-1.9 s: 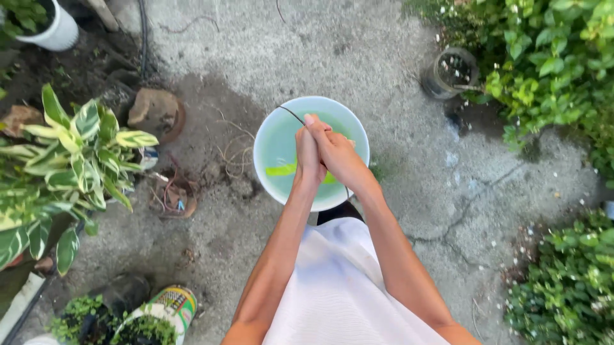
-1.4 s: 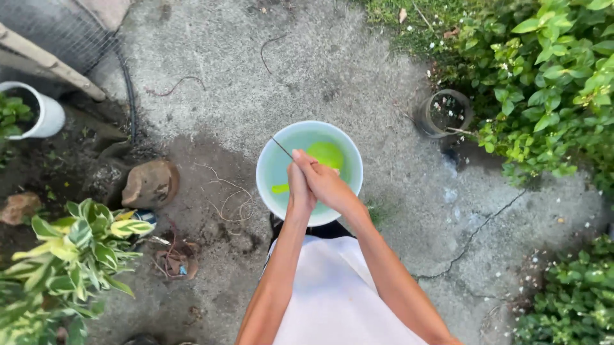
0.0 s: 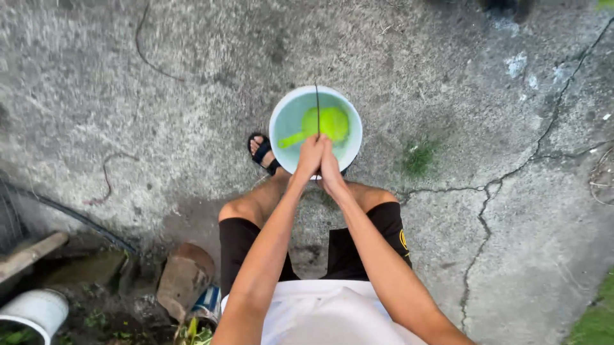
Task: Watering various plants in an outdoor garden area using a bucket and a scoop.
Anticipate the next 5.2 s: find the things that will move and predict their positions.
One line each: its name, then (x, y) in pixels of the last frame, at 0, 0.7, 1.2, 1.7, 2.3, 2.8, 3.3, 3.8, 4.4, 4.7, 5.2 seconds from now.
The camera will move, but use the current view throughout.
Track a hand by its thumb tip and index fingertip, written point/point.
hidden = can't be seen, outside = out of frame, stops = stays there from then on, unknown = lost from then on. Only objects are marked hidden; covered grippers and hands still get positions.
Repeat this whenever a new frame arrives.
lime green plastic scoop: (326, 125) (318, 127) (312, 120) (314, 122) (330, 151) (433, 125) hidden outside hidden hidden hidden
left hand: (322, 133)/(322, 135) (256, 128)/(240, 117) (276, 123)/(274, 115) (295, 141)/(295, 143) (291, 115)/(299, 118) (330, 45)/(354, 14) unknown
right hand: (328, 138)/(311, 142) (304, 124)/(309, 130) (331, 117)/(335, 124) (297, 142)/(296, 146) (349, 159)/(356, 161) (448, 198)/(432, 220) unknown

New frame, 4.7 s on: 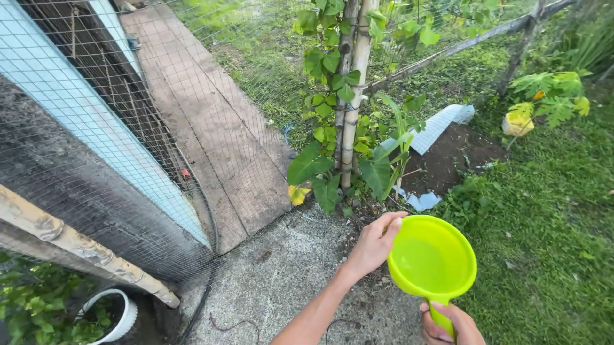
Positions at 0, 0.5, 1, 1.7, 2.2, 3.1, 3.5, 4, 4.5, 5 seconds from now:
lime green plastic scoop: (432, 259) (488, 222) (572, 258) outside outside outside outside outside outside outside
left hand: (399, 220)/(404, 212) (461, 191)/(462, 187) (528, 232)/(527, 223) (603, 230)/(591, 221) outside outside outside outside outside outside
right hand: (436, 304)/(425, 309) (502, 264)/(492, 273) (598, 297)/(597, 316) outside outside outside outside outside outside outside

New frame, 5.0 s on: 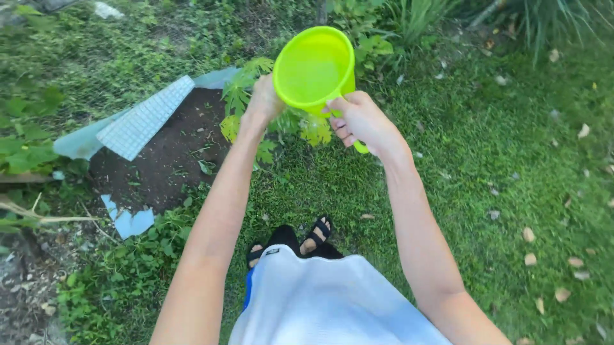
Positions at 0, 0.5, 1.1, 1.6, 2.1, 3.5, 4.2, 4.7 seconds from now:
lime green plastic scoop: (315, 72) (313, 38) (306, 29) (300, 35) (298, 41) (306, 34) (300, 30) (296, 35)
left hand: (293, 90)/(291, 84) (289, 62)/(285, 60) (283, 56)/(282, 58) (279, 60)/(277, 56) (283, 63)/(278, 59) (286, 74)/(282, 66) (289, 65)/(283, 55) (287, 70)/(281, 67)
right hand: (330, 103)/(327, 115) (331, 63)/(326, 74) (323, 54)/(322, 65) (317, 60)/(321, 68) (314, 68)/(319, 76) (313, 57)/(316, 73) (304, 55)/(307, 72) (299, 60)/(303, 75)

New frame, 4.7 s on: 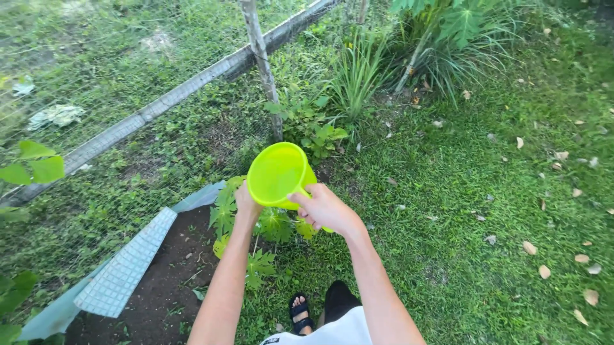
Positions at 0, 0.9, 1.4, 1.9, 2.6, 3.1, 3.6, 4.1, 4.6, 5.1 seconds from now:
lime green plastic scoop: (281, 176) (273, 183) (280, 178) (299, 161) (407, 80) (408, 52) (378, 31) (378, 17) (385, 14) (383, 12)
left hand: (269, 187)/(262, 185) (268, 188)/(266, 183) (272, 186)/(270, 179) (278, 181)/(268, 167) (350, 133)/(346, 144) (360, 92)/(354, 94) (352, 70)/(342, 53) (343, 71)/(334, 56) (351, 61)/(348, 68) (352, 63)/(349, 62)
right hand: (290, 196)/(295, 205) (286, 201)/(291, 210) (300, 200)/(301, 205) (321, 180)/(322, 185) (432, 98)/(426, 98) (430, 68)/(422, 68) (401, 40)/(396, 44) (399, 27)/(396, 32) (405, 22)/(401, 28) (403, 21)/(398, 25)

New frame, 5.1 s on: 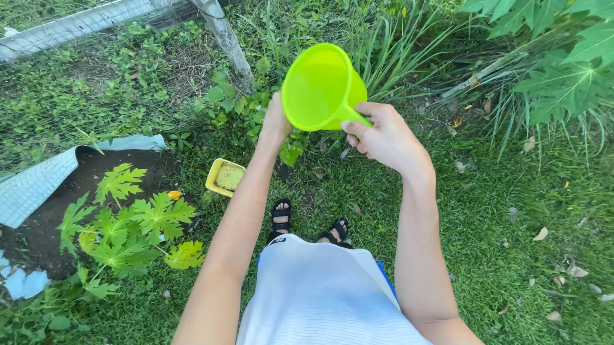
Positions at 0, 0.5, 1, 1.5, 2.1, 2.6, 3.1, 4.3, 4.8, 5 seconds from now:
lime green plastic scoop: (322, 88) (317, 81) (312, 84) (306, 83) (301, 76) (295, 77) (296, 81) (386, 87) (525, 104) (583, 131)
left hand: (301, 105)/(299, 100) (299, 106)/(280, 77) (295, 110)/(290, 106) (299, 99)/(297, 91) (292, 106)/(290, 98) (289, 101)/(288, 97) (278, 102)/(267, 89) (330, 102)/(325, 91) (394, 110)/(385, 121) (391, 146)/(389, 156)
right hand: (346, 127)/(342, 122) (341, 119)/(339, 121) (340, 119)/(336, 119) (335, 119)/(331, 118) (328, 115)/(326, 108) (322, 115)/(321, 109) (325, 118)/(326, 110) (407, 123)/(402, 127) (551, 151)/(540, 142) (601, 176)/(592, 168)

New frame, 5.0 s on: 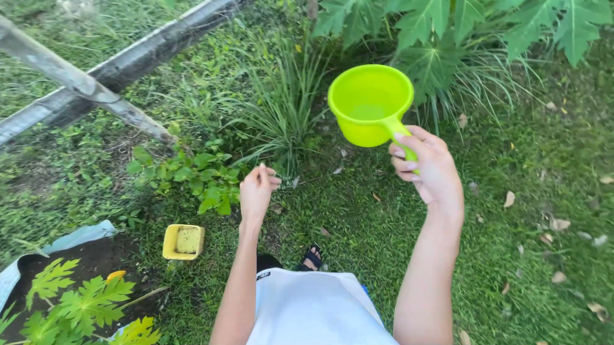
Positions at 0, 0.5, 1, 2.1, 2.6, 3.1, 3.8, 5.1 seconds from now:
lime green plastic scoop: (370, 104) (463, 131) (530, 148) outside outside outside outside outside
left hand: (265, 166)/(274, 175) (316, 152)/(326, 163) (392, 148)/(390, 163) outside outside outside outside outside
right hand: (400, 136)/(395, 132) (488, 161)/(479, 155) (547, 189)/(545, 183) outside outside outside outside outside

